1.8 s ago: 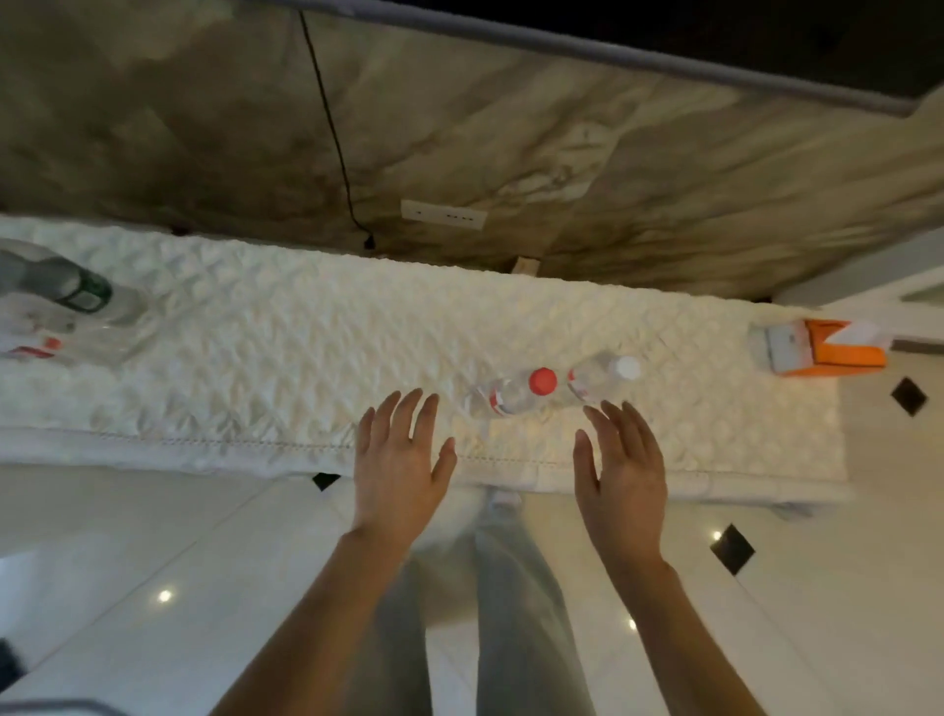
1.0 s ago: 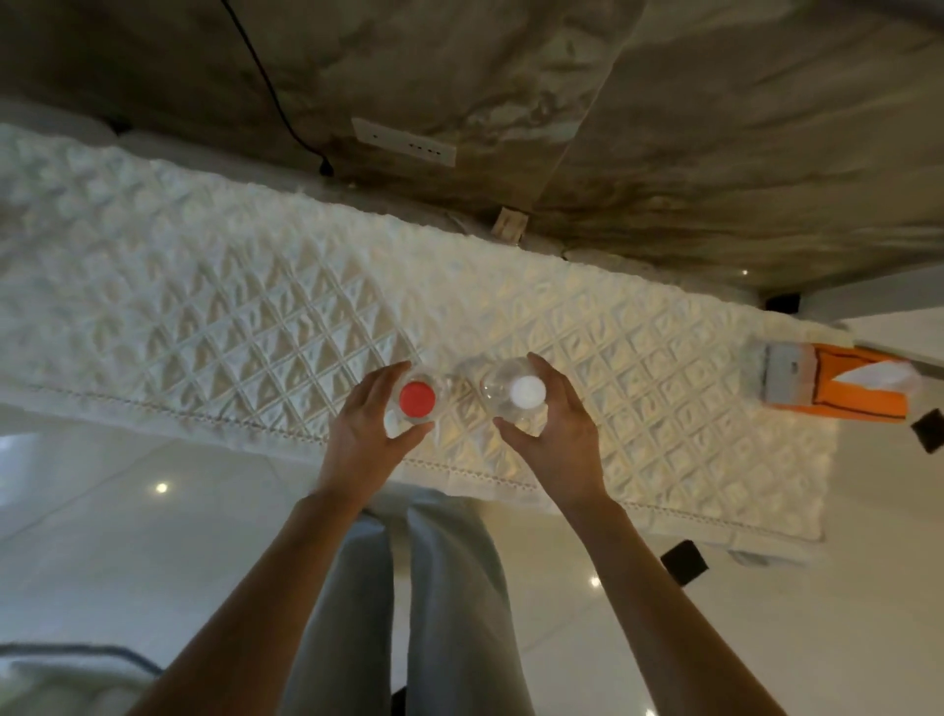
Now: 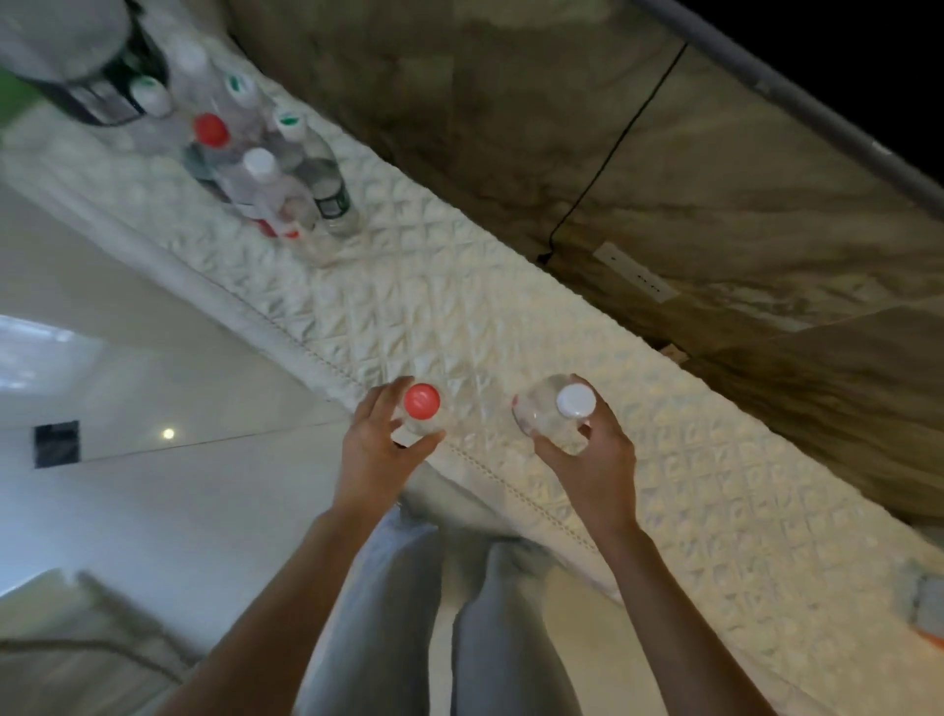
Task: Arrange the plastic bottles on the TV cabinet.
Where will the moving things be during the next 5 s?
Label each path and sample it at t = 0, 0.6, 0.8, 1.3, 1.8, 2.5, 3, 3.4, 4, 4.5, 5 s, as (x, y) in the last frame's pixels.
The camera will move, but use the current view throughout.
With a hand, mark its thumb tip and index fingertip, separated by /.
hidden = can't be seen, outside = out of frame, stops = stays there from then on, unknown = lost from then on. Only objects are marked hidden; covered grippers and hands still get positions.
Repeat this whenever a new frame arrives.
clear bottle with red cap: (420, 410) (337, 346) (334, 309) (333, 247) (338, 247) (326, 231) (320, 230) (314, 216) (312, 212) stops
clear bottle with white cap: (550, 407) (414, 292) (390, 251) (364, 184) (360, 188) (356, 187) (346, 185) (332, 163) stops
left hand: (441, 435)/(413, 380) (352, 361)/(310, 312) (348, 319)/(303, 276) (351, 249)/(301, 223) (360, 252)/(310, 221) (346, 230)/(303, 216) (346, 232)/(295, 215) (332, 219)/(297, 202) (328, 212)/(300, 200) stops
right hand: (529, 436)/(570, 382) (397, 320)/(431, 267) (383, 284)/(400, 226) (363, 219)/(368, 161) (369, 227)/(356, 160) (375, 216)/(346, 167) (361, 210)/(337, 161) (345, 179)/(334, 140) stops

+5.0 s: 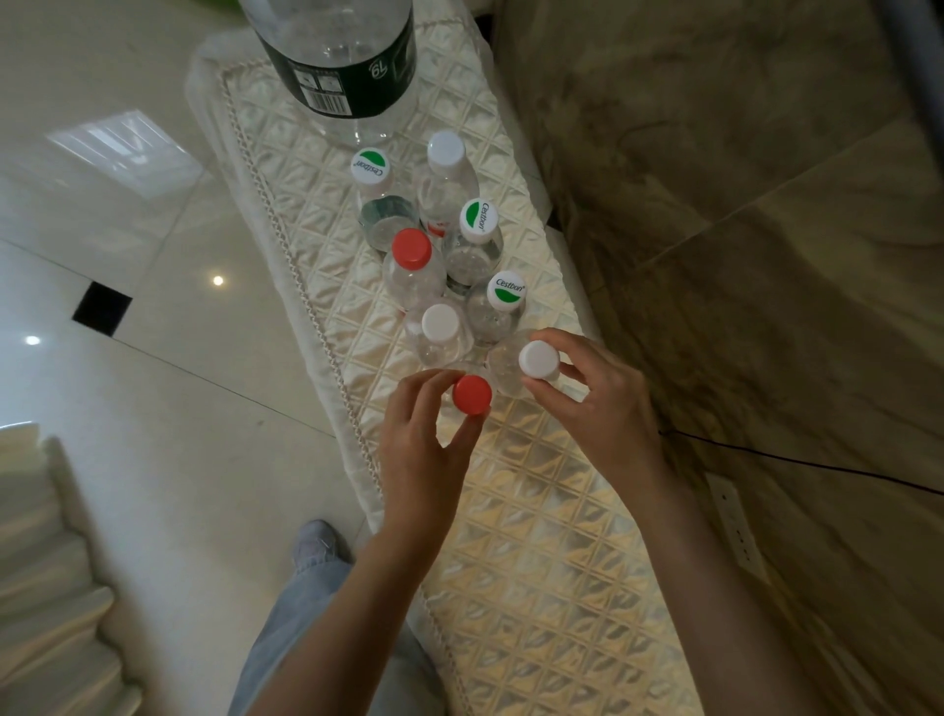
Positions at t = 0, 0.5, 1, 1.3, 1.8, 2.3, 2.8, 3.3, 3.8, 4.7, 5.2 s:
left hand: (482, 408)/(461, 375) (486, 415)/(456, 373) (462, 368)/(442, 334) (380, 255)/(365, 219) (389, 199)/(374, 143) (391, 203)/(383, 169) (392, 203)/(384, 168) (394, 196)/(385, 162) (387, 199)/(371, 148) (405, 232)/(405, 205) (400, 247)/(404, 218)
right hand: (525, 378)/(533, 337) (526, 385)/(537, 333) (526, 344)/(536, 300) (500, 268)/(509, 225) (444, 240)/(465, 203) (415, 310)/(443, 277) (394, 265)/(416, 221) (399, 266)/(417, 226) (396, 265)/(421, 219) (418, 338)/(436, 301) (413, 341)/(441, 298)

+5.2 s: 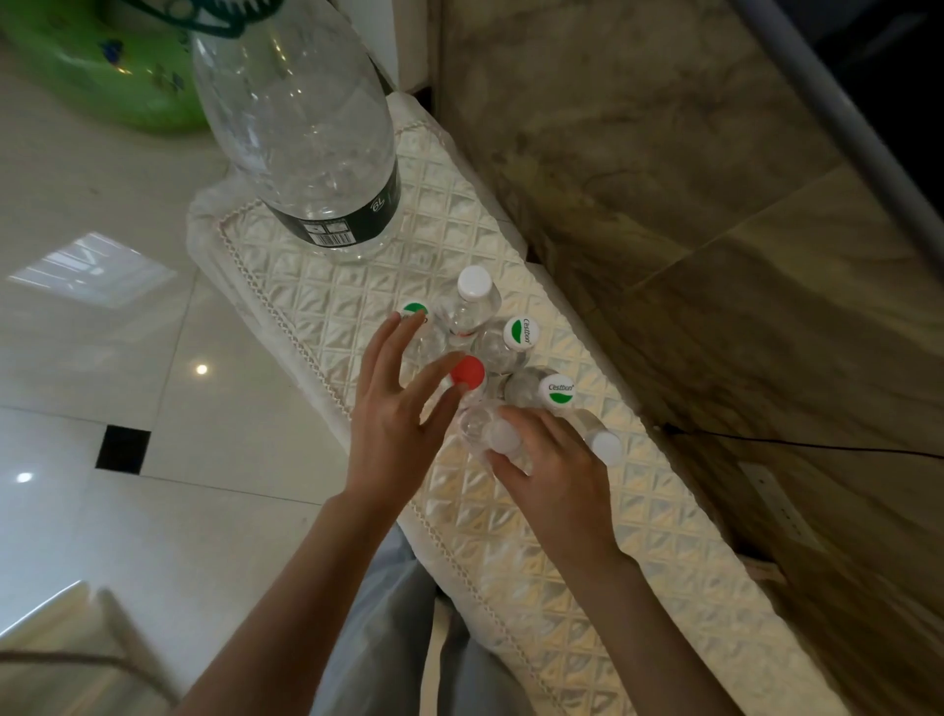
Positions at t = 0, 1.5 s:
left hand: (459, 379)/(455, 352) (519, 448)/(508, 410)
right hand: (486, 454)/(502, 411) (532, 507)/(552, 471)

